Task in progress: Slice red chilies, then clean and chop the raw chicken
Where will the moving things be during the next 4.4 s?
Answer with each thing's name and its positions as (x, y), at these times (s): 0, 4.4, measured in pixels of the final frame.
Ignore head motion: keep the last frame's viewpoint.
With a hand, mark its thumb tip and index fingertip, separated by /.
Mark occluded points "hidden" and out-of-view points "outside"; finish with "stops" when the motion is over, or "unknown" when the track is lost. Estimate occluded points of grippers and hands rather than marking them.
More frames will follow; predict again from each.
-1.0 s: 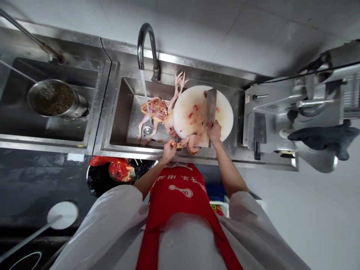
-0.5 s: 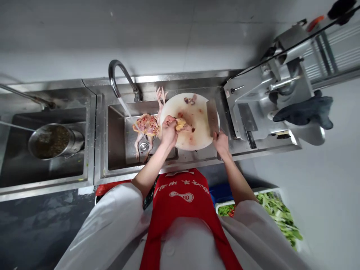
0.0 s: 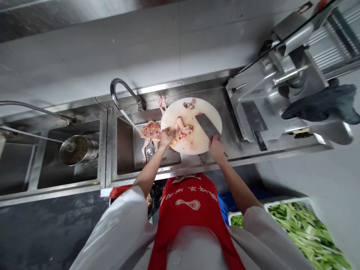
steel cleaver: (208, 127) (198, 126)
raw chicken piece: (181, 132) (161, 144)
left hand: (175, 133)/(172, 131) (139, 145)/(140, 147)
right hand: (211, 141)/(214, 138) (197, 141)/(198, 138)

